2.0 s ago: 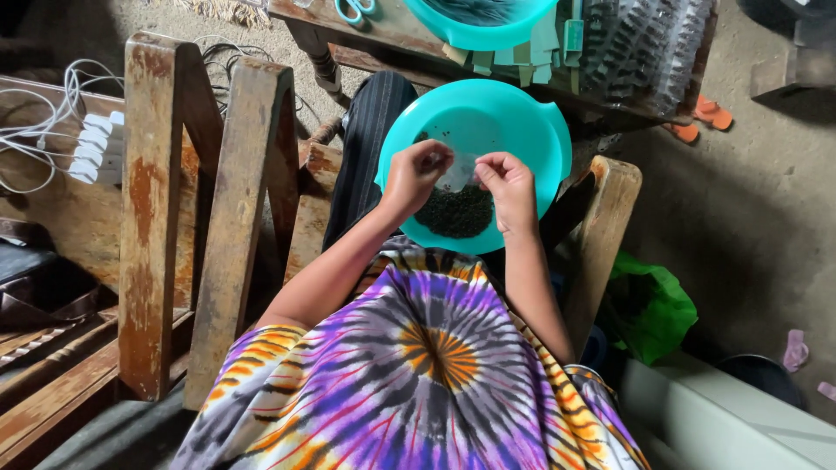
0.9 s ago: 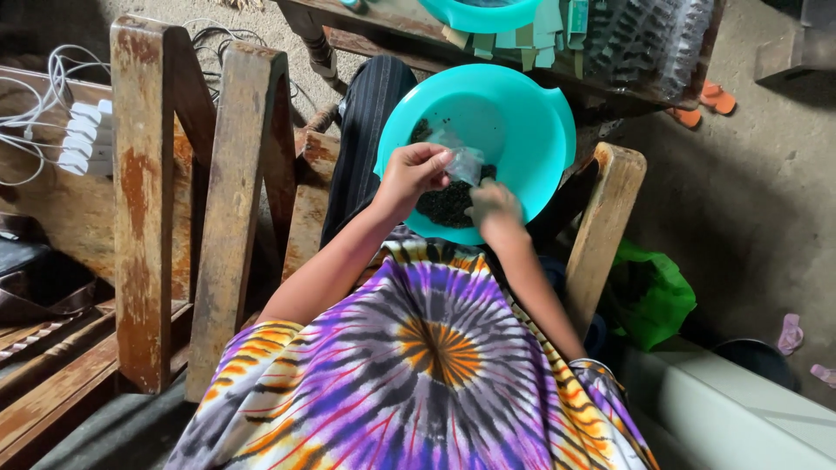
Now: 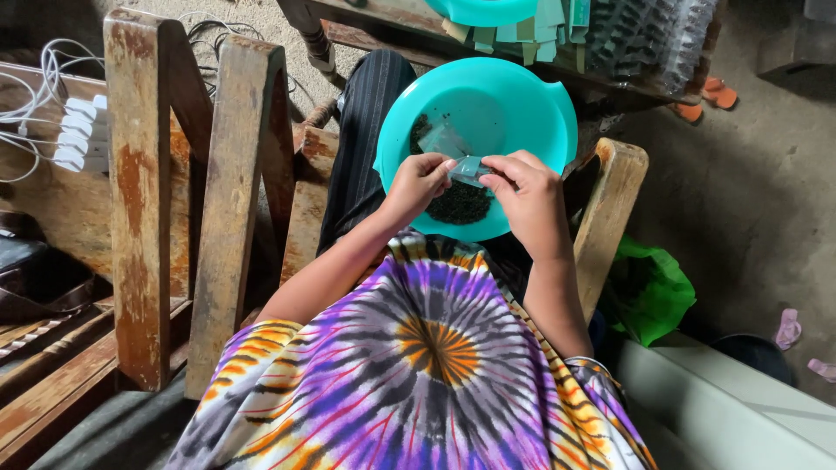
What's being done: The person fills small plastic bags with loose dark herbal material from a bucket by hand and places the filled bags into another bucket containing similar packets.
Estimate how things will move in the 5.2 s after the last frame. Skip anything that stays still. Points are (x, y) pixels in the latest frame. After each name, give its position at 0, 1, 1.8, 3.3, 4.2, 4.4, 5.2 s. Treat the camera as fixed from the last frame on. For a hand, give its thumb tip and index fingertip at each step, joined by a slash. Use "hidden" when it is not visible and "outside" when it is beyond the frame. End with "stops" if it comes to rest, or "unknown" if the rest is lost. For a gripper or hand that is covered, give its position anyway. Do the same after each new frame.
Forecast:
left hand: (453, 161)/(457, 169) (439, 152)/(445, 151) (444, 158)/(450, 156) (451, 162)/(450, 154) (464, 174)/(462, 165) (463, 171)/(462, 160) (470, 165)/(470, 160)
right hand: (481, 175)/(483, 162) (463, 201)/(466, 194) (487, 161)/(484, 154) (473, 185)/(481, 186) (496, 166)/(490, 157) (502, 162)/(501, 150) (469, 167)/(476, 168)

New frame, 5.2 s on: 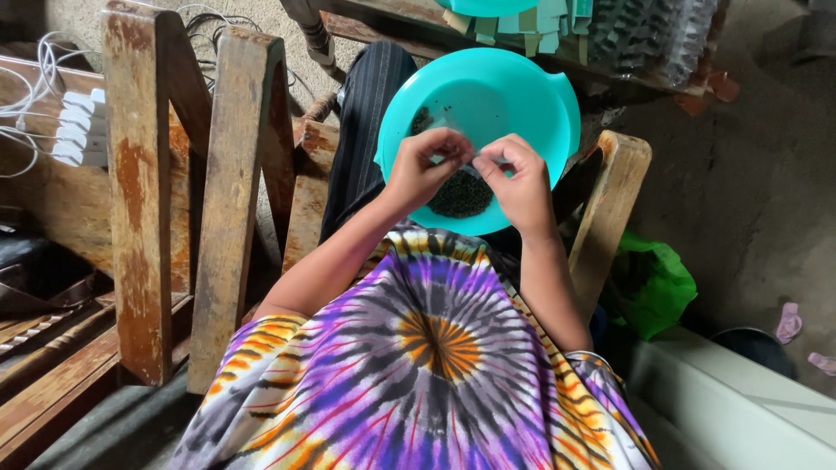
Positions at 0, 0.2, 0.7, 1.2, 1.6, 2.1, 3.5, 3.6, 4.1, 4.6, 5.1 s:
small clear plastic bag: (475, 162) (475, 161) (473, 157) (477, 157) (476, 163) (476, 156) outside outside hidden hidden hidden
left hand: (474, 157)/(474, 151) (475, 163)/(469, 120) (470, 161)/(468, 118) (467, 158)/(467, 105) (474, 171)/(476, 111) (460, 168)/(461, 112) (443, 146)/(439, 108) (446, 144)/(442, 106) (433, 151)/(433, 120) (423, 153)/(425, 126) (435, 161)/(435, 133)
right hand: (473, 158)/(481, 160) (475, 156)/(480, 161) (475, 156)/(479, 164) (481, 155)/(487, 163) (470, 166)/(475, 170) (488, 148)/(488, 143) outside outside outside (466, 145)/(466, 137) (473, 152)/(480, 150)

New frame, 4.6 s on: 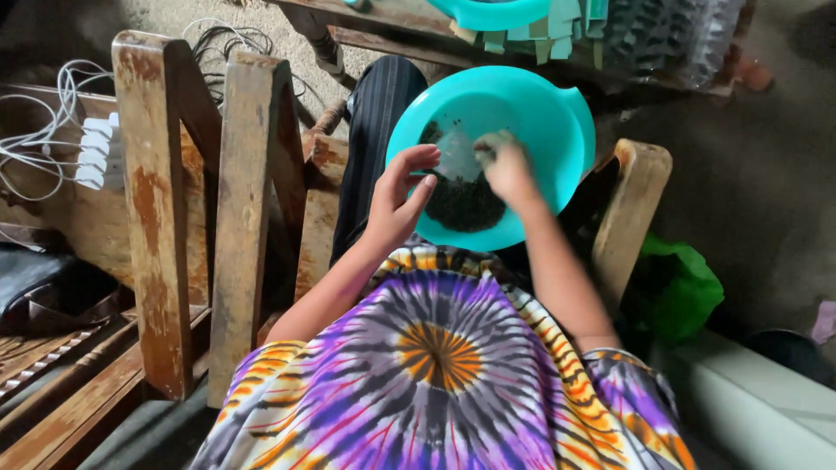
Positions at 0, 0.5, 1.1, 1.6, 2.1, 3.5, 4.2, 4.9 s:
left hand: (432, 176)/(433, 149) (445, 182)/(444, 154) (475, 172)/(469, 164) (471, 165)/(468, 168) (468, 165)/(469, 170) (458, 159)/(461, 162) (470, 169)/(469, 173) (464, 167)/(464, 169)
right hand: (477, 159)/(477, 150) (485, 165)/(492, 163) (492, 174)/(494, 166) (504, 165)/(504, 176) (525, 163)/(510, 167) (454, 212)/(461, 199) (523, 178)/(525, 173) (521, 169)/(515, 164)

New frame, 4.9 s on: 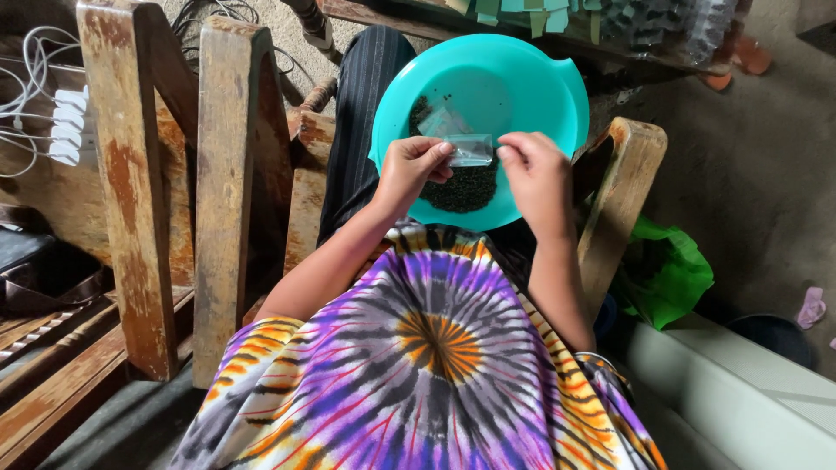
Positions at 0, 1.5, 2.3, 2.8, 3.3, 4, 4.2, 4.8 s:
left hand: (449, 145)/(449, 148) (444, 146)/(446, 146) (444, 146)/(450, 146) (442, 145)/(448, 143) (451, 150)/(456, 144) (464, 159)/(457, 115) (462, 157)/(453, 104) (461, 163)/(464, 117)
right hand: (506, 146)/(500, 141) (488, 155)/(485, 150) (495, 159)/(497, 155) (506, 145)/(501, 142) (485, 144)/(486, 145) (473, 151)/(474, 156) (468, 157)/(469, 162) (468, 161)/(471, 167)

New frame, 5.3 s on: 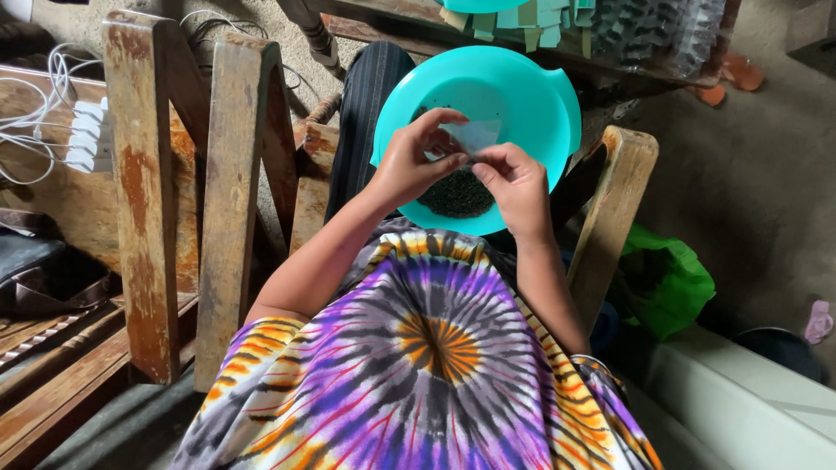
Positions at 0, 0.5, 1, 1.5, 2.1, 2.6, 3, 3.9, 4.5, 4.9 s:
small clear plastic bag: (473, 140) (469, 144) (473, 145) (459, 152) (466, 159) (462, 143) outside outside hidden hidden
left hand: (466, 159)/(469, 119) (460, 168)/(457, 141) (456, 168)/(454, 139) (451, 185)/(453, 154) (455, 175)/(461, 141) (446, 161)/(455, 124) (443, 152)/(434, 97) (450, 136)/(449, 100) (422, 130)/(428, 108) (418, 150)/(412, 109)
right hand: (471, 164)/(473, 157) (463, 170)/(469, 166) (461, 169)/(461, 159) (466, 162)/(460, 162) (469, 163)/(470, 161) (474, 147)/(473, 140) outside outside outside (475, 138)/(475, 135)

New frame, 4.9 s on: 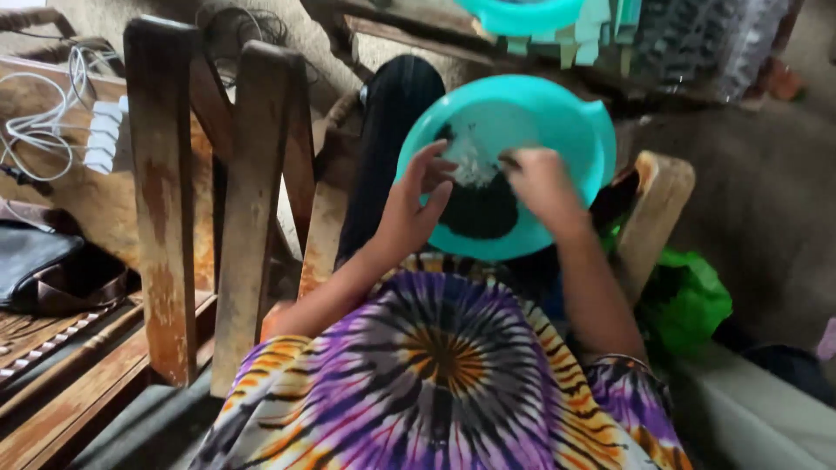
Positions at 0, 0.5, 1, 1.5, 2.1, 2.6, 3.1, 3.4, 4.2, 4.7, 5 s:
small clear plastic bag: hidden (473, 169) (487, 181) (490, 184) (491, 185) (479, 181) (480, 182) (476, 180) (486, 187) stops
left hand: (444, 183)/(441, 141) (450, 183)/(448, 145) (476, 172)/(480, 169) (474, 178)/(471, 177) (473, 174)/(470, 188) (458, 174)/(464, 180) (456, 172)/(458, 191) (452, 168)/(458, 188) (463, 180)/(468, 194) stops
right hand: (502, 164)/(501, 160) (484, 168)/(490, 167) (497, 176)/(500, 175) (507, 180)/(506, 193) (518, 180)/(514, 209) (489, 211)/(497, 207) (505, 193)/(507, 183) (482, 208)/(489, 216) (527, 182)/(523, 174) (492, 211)/(494, 214) (520, 190)/(520, 185)

